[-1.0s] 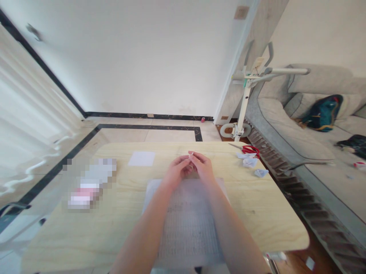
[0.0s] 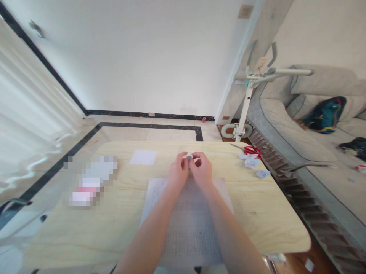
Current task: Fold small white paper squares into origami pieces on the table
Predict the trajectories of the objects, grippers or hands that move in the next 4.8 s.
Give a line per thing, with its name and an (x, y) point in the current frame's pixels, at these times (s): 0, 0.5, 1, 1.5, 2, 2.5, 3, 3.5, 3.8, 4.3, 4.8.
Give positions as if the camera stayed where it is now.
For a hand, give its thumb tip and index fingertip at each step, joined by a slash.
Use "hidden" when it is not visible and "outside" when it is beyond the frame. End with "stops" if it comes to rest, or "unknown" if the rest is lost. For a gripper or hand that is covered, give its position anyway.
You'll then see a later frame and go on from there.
left hand: (189, 160)/(188, 154) (187, 160)/(187, 155) (187, 159)/(188, 157) (187, 155)/(189, 156) (188, 156)/(191, 157) (188, 156)/(191, 160) (189, 158)/(190, 163) (188, 157)/(189, 163) (188, 157)/(189, 164) (181, 154)/(186, 164) (186, 158)/(189, 163)

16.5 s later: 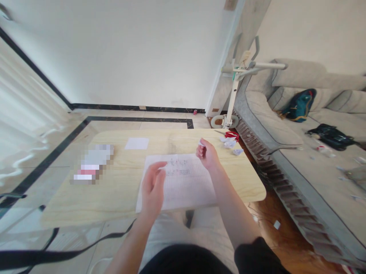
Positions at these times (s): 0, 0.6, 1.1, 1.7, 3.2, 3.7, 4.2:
small white folded origami paper: (201, 143) (179, 136) (183, 142) (180, 141) (180, 144) (180, 140) (179, 139)
left hand: (164, 171)/(167, 165) (168, 130)/(170, 139) (174, 138)/(173, 145) (179, 142)/(176, 148) (179, 141)/(176, 148) (178, 139)/(178, 144) (178, 137)/(179, 138)
right hand: (201, 139)/(204, 148) (179, 132)/(183, 140) (182, 138)/(186, 146) (182, 139)/(182, 145) (181, 143)/(183, 147) (182, 138)/(183, 142) (180, 138)/(181, 139)

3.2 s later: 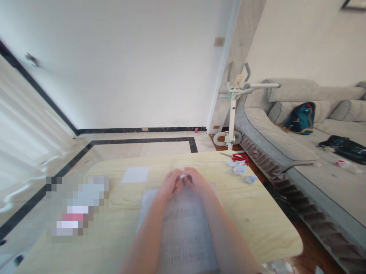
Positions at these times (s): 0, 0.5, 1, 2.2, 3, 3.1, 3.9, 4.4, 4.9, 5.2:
small white folded origami paper: (183, 174) (182, 170) (182, 168) (180, 169) (180, 169) (180, 169) (179, 170) (180, 170) (181, 168) (180, 166)
left hand: (181, 171)/(179, 179) (181, 168)/(181, 173) (181, 167)/(182, 167) (179, 166)/(179, 170) stops
right hand: (184, 172)/(187, 177) (184, 167)/(186, 172) (183, 167)/(184, 168) (182, 168)/(183, 167) (182, 168)/(183, 167) (182, 168)/(183, 167) (182, 168)/(183, 167) (182, 168)/(183, 168) (184, 166)/(186, 168) (183, 166)/(182, 167)

